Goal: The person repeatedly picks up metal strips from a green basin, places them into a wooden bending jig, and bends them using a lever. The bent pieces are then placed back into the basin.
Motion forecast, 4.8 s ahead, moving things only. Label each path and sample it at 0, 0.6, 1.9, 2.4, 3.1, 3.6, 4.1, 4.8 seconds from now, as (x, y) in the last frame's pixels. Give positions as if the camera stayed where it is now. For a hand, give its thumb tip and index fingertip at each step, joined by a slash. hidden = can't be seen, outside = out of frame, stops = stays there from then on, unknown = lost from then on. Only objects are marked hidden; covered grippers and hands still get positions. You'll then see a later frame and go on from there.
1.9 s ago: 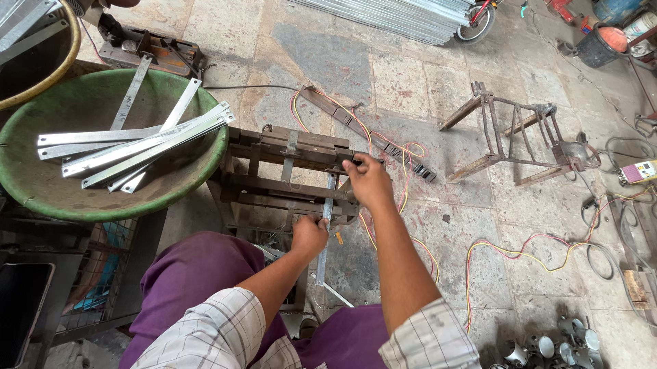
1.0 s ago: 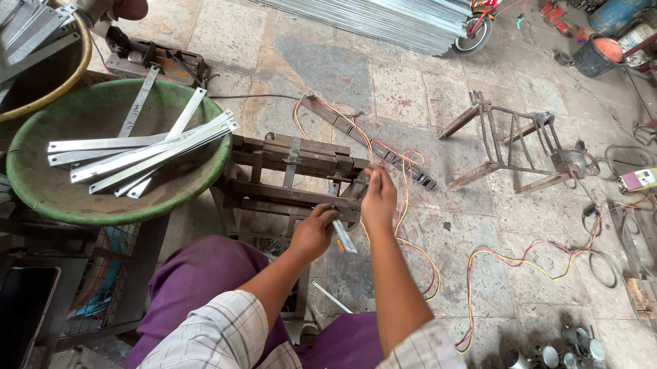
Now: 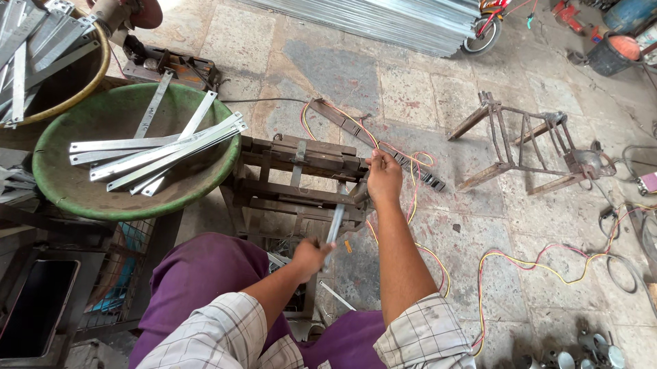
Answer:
bending jig lever handle: (363, 182) (362, 180) (356, 208) (361, 180) (357, 181) (359, 181) stops
galvanized metal strip: hidden hidden hidden hidden (162, 152) (165, 148) (215, 122) (333, 254)
left hand: (335, 245)/(327, 250) (338, 240)/(337, 238) (330, 226)/(337, 213) (330, 248)/(334, 240) (165, 162)/(161, 151) (161, 160)/(165, 153) (202, 138)/(200, 134) (331, 265)/(329, 256)
right hand: (375, 152)/(373, 152) (371, 150)/(371, 149) (378, 205)/(380, 191) (378, 150)/(372, 152) (372, 150)/(367, 153) stops

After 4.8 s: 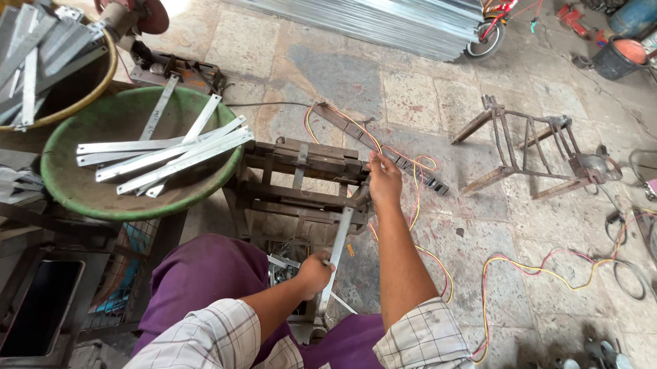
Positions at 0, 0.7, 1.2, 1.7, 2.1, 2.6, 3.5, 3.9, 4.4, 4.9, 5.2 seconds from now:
bending jig lever handle: (365, 186) (364, 183) (361, 219) (369, 185) (366, 180) (365, 185) (365, 183) (365, 186) (359, 221) (370, 184) (366, 184)
galvanized metal strip: (336, 256) (332, 232) (334, 245) (341, 233) (350, 215) (339, 255) (335, 219) (335, 219) (336, 228) (353, 208) (337, 251)
left hand: (334, 268)/(331, 258) (333, 235)/(330, 228) (325, 224)/(324, 221) (332, 231)/(336, 211) (345, 228)/(339, 220) (335, 269)/(337, 273) (335, 231)/(338, 237) (336, 230)/(340, 235) (323, 232)/(327, 218) (338, 230)/(340, 226) (320, 259)/(323, 255)
right hand: (372, 153)/(373, 155) (370, 151)/(371, 154) (359, 224)/(372, 214) (379, 183)/(377, 176) (377, 151)/(375, 152) (378, 152)/(376, 155) (377, 152)/(375, 153) (372, 175)/(372, 172) (362, 229)/(378, 218) (384, 162)/(395, 153) (378, 158)/(387, 152)

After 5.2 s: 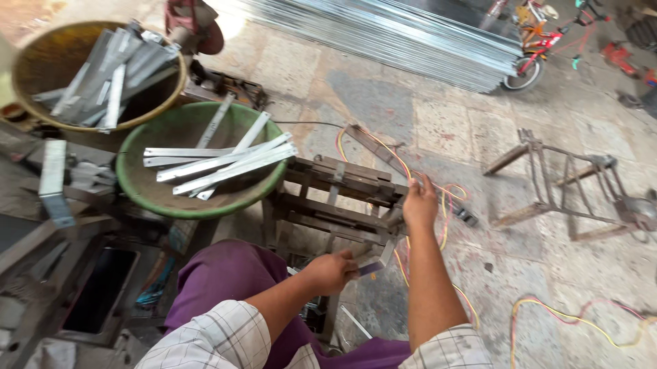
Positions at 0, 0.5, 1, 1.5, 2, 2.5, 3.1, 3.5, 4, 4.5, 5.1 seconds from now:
bending jig lever handle: (400, 204) (397, 204) (399, 205) (402, 203) (401, 203) (400, 200) (396, 233) (392, 238) (396, 200) stops
galvanized metal strip: hidden (234, 170) (269, 148) (362, 276) (362, 262) (368, 247) (370, 260) (369, 264) (389, 233) (366, 245) (361, 260)
left hand: (353, 273)/(356, 270) (254, 168)/(251, 153) (262, 155)/(266, 151) (365, 275)/(362, 272) (367, 252)/(362, 254) (371, 242)/(366, 245) (369, 235)/(364, 240) (355, 248)/(372, 233) (380, 250)/(378, 242) (363, 268)/(361, 263) (365, 269)/(364, 266)
right hand: (414, 179)/(423, 174) (409, 179)/(419, 175) (408, 175)/(418, 171) (412, 176)/(424, 171) (408, 175)/(421, 171) (406, 174)/(420, 172) (394, 240)/(405, 234) (409, 235)/(416, 227) (401, 173)/(400, 177) stops

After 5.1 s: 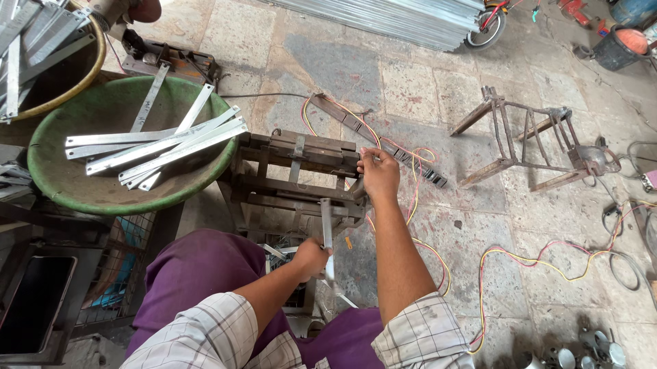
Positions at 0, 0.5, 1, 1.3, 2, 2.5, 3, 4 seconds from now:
bending jig lever handle: (360, 181) (361, 182) (359, 180) (358, 181) (356, 218) (361, 173) (368, 184) (357, 186)
galvanized metal strip: (327, 242) (330, 232) (333, 220) (334, 212) (334, 225) (348, 198) (315, 249) hidden
left hand: (331, 251)/(331, 247) (331, 236)/(326, 233) (333, 223)/(329, 226) (334, 220)/(328, 223) (327, 212)/(324, 212) (331, 218)/(334, 215) (304, 249)/(309, 236) (185, 128)/(189, 116)
right hand: (363, 150)/(364, 153) (364, 150)/(364, 154) (362, 151)/(364, 155) (362, 152)/(364, 156) (358, 230)/(367, 218) (368, 148)/(365, 150) (373, 158)/(371, 159) (364, 154)/(358, 158)

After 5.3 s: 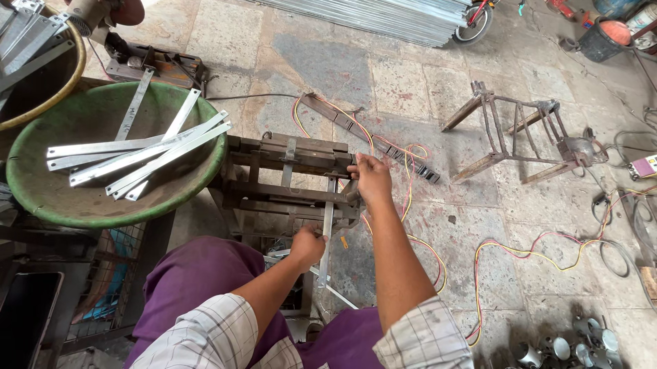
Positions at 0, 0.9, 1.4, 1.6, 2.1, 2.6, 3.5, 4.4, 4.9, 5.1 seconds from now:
bending jig lever handle: (353, 184) (355, 207) (354, 182) (354, 183) (354, 183) (353, 183) (351, 182) (350, 220) (357, 181) (358, 184)
galvanized metal strip: (326, 232) (334, 245) (343, 215) (337, 220) (328, 246) (328, 231) (330, 221) (331, 236) (348, 228) (326, 268)
left hand: (327, 237)/(324, 231) (321, 233)/(330, 216) (335, 226)/(332, 216) (331, 246)/(328, 233) (327, 263)/(327, 263) (328, 237)/(327, 239) (329, 237)/(326, 238) (321, 239)/(328, 221) (335, 253)/(336, 249) (308, 278)/(307, 266)
right hand: (358, 154)/(354, 157) (366, 203)/(374, 189) (355, 158)/(368, 147) (355, 160)/(366, 151) (355, 159)/(367, 150) (355, 158)/(366, 149) (351, 160)/(362, 152) (370, 224)/(372, 209) (368, 155)/(361, 161) (368, 154)/(360, 159)

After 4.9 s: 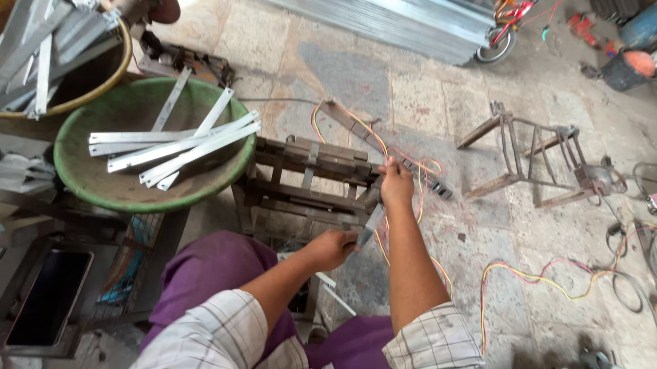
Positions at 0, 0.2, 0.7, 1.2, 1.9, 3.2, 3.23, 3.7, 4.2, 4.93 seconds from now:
bending jig lever handle: (378, 186) (379, 188) (373, 188) (372, 191) (377, 184) (374, 183) (374, 183) (372, 182) (372, 194) (367, 208)
galvanized metal strip: (366, 230) (341, 268) hidden hidden hidden hidden hidden hidden hidden hidden
galvanized metal strip: hidden hidden (193, 153) (211, 135) (306, 161) (341, 254) (338, 253) (338, 230) (336, 244) (347, 243)
galvanized metal strip: hidden hidden hidden (214, 130) (184, 144) stops
left hand: (353, 253)/(354, 249) (323, 276)/(323, 265) (243, 156)/(243, 148) (198, 139)/(202, 136) (301, 173)/(304, 173) (341, 246)/(339, 244) (339, 241)/(338, 240) (340, 229)/(337, 229) (339, 226)/(335, 227) (336, 227)/(345, 215)
right hand: (391, 161)/(383, 166) (391, 160)/(383, 164) (385, 163)/(381, 163) (384, 165)/(381, 163) (387, 158)/(384, 157) (382, 157)/(381, 156) (382, 158)/(381, 157) (379, 158)/(379, 157) (380, 195)/(384, 187) (385, 200)/(390, 188)

